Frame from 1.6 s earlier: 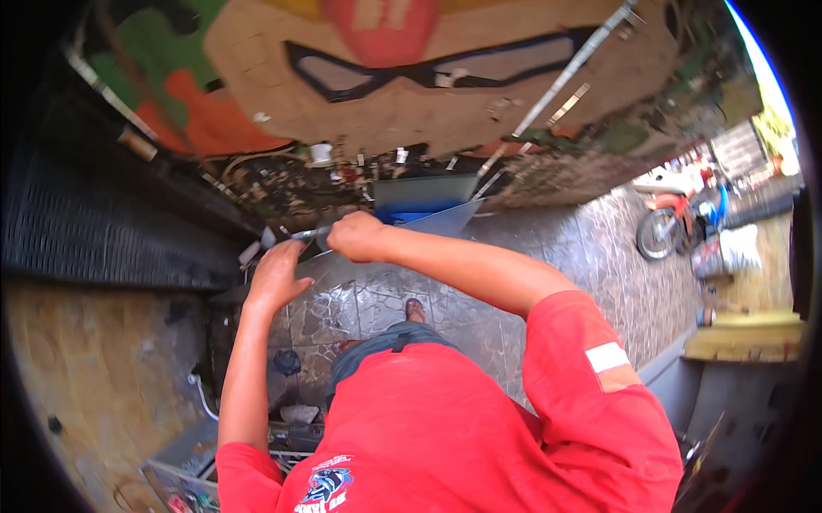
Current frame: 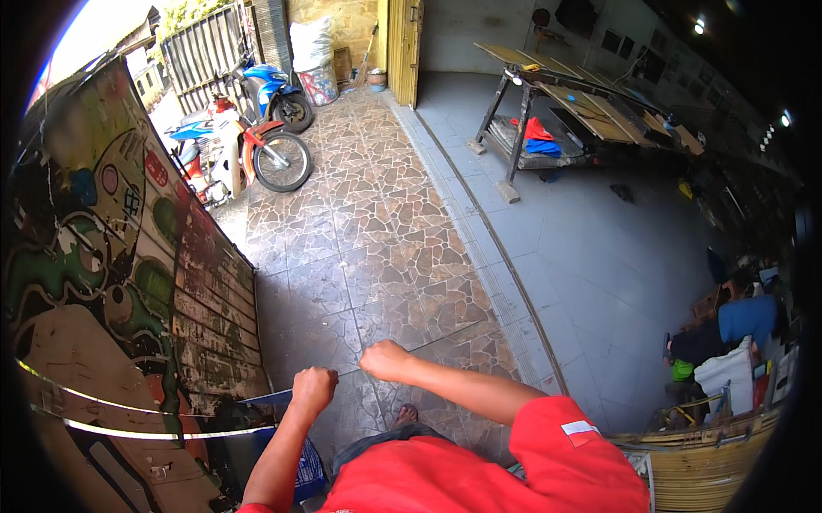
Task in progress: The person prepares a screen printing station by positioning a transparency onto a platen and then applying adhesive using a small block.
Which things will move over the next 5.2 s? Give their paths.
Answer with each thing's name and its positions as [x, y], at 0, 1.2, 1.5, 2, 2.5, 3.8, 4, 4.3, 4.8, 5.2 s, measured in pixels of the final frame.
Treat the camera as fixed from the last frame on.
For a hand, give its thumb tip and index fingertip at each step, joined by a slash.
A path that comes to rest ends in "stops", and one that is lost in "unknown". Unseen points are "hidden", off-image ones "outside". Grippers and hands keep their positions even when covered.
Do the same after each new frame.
large translucent sheet: [337, 389] [429, 231] [413, 181] [397, 89] [424, 36] [479, 7] [483, 7] [487, 11] [495, 15] [501, 17]
left hand: [335, 380]/[331, 381] [417, 216]/[415, 218] [398, 170]/[397, 173] [383, 79]/[383, 81] [417, 24]/[416, 25] outside outside/[487, 0] [493, 3]/[493, 4] [505, 8]/[507, 9] [511, 10]/[512, 12]
right hand: [369, 366]/[374, 365] [447, 230]/[451, 231] [432, 179]/[432, 179] [411, 83]/[411, 84] [438, 31]/[439, 31] [490, 2]/[492, 3] [493, 2]/[494, 3] [497, 5]/[498, 5] [502, 8]/[502, 8] [507, 10]/[507, 10]

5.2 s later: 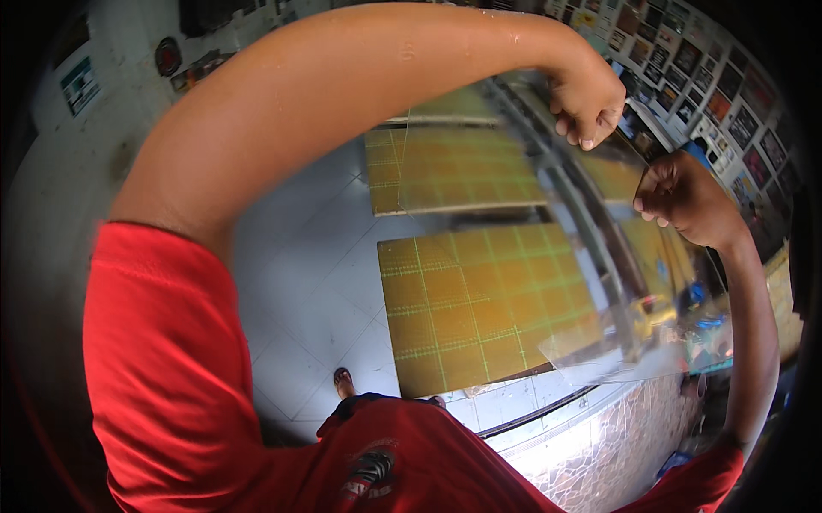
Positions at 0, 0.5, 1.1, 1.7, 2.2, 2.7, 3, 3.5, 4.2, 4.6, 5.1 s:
large translucent sheet: [555, 237] [492, 200] [410, 135] [405, 130] [423, 135] [455, 158] [459, 173] [474, 202] [469, 217] [467, 224] [466, 223]
left hand: [583, 146]/[575, 142] [521, 99]/[520, 99] [459, 77]/[460, 79] [448, 78]/[451, 80] [475, 87]/[480, 91] [523, 123]/[526, 130] [534, 134]/[535, 134] [544, 165]/[544, 166] [536, 197]/[535, 197] [531, 205]/[532, 205] [534, 212]/[533, 208]
right hand: [640, 206]/[649, 211] [560, 148]/[571, 157] [478, 98]/[491, 108] [463, 105]/[472, 114] [468, 98]/[499, 115] [392, 159]/[407, 172] [366, 241]/[370, 245] [386, 243]/[392, 247] [390, 241]/[394, 243] stops

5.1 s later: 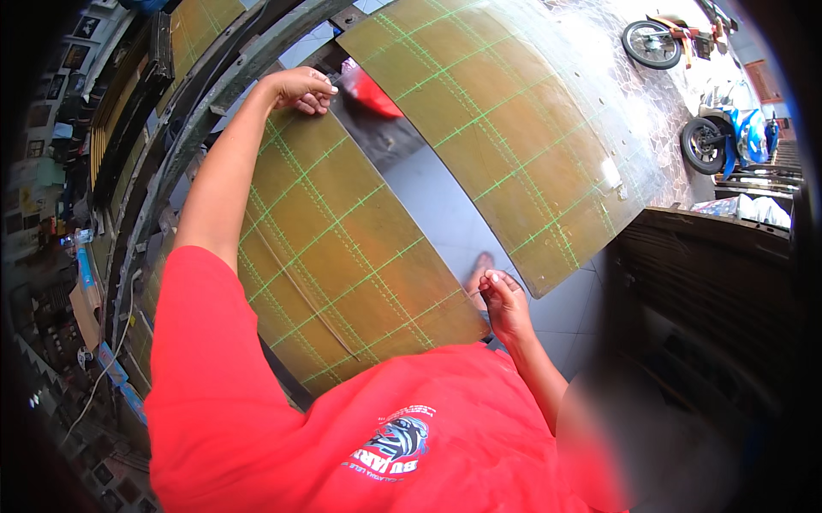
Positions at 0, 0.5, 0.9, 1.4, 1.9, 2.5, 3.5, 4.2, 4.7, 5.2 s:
large translucent sheet: [417, 183] [414, 181] [414, 188] [412, 197] [421, 192] [435, 196] stops
left hand: [337, 90]/[326, 95] [335, 95]/[326, 98] [332, 98]/[323, 99] [329, 93]/[323, 91] [426, 218]/[430, 189] [479, 299]/[481, 257] unknown
right hand: [492, 277]/[488, 274] [494, 277]/[488, 274] [496, 278]/[485, 275] [525, 271]/[475, 267] [534, 266]/[482, 256] [530, 266]/[469, 263] [531, 265]/[467, 264] [538, 261]/[480, 270] stops

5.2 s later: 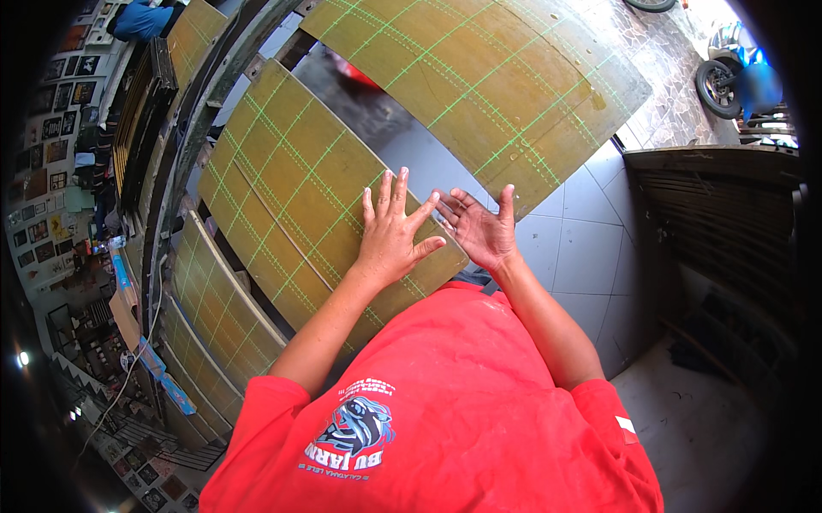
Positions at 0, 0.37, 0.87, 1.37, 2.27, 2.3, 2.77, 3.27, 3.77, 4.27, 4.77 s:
right hand: [513, 185]/[456, 194] [513, 185]/[455, 191] [515, 187]/[454, 180] [522, 191]/[458, 178] [535, 250]/[490, 243] [540, 258]/[499, 249] [583, 277]/[574, 273] [617, 289]/[616, 287] [661, 244]/[658, 246] [620, 270]/[619, 264] [583, 295]/[586, 282]

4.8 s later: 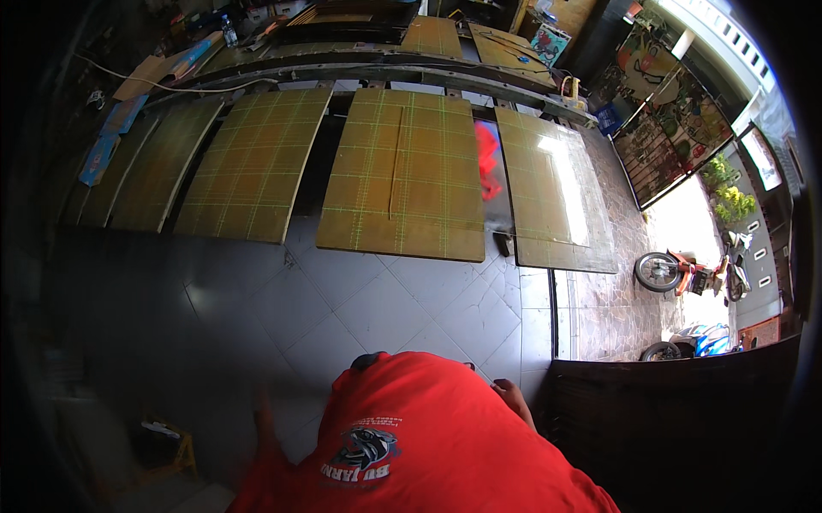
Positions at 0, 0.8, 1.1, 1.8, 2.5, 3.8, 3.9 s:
left hand: [257, 392]/[255, 396] [399, 342]/[388, 343] [481, 339]/[472, 339] [506, 334]/[494, 337] [565, 240]/[557, 248] [548, 124]/[547, 130] [547, 122]/[546, 127]
right hand: [484, 381]/[488, 378] [522, 423]/[521, 424] [566, 407]/[564, 407] [634, 335]/[635, 337] [646, 243]/[645, 242] [594, 108]/[595, 110] [590, 97]/[591, 98]

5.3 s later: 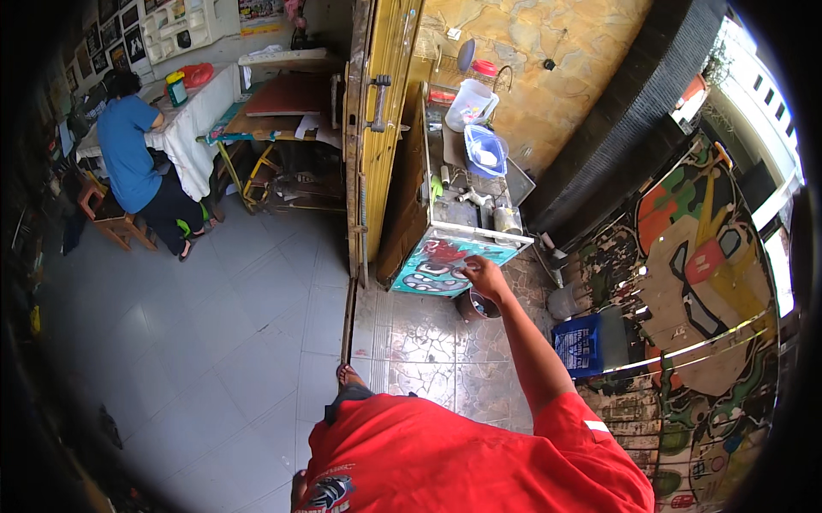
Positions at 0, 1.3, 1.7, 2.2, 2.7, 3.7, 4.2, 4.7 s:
small white block: [485, 158] [454, 137] [327, 370] outside outside hidden hidden hidden
left hand: [311, 465]/[313, 469] [378, 428]/[368, 426] [400, 483]/[388, 485] outside outside unknown
right hand: [464, 271]/[469, 263] [466, 141]/[450, 144] [348, 364]/[302, 356] outside outside unknown

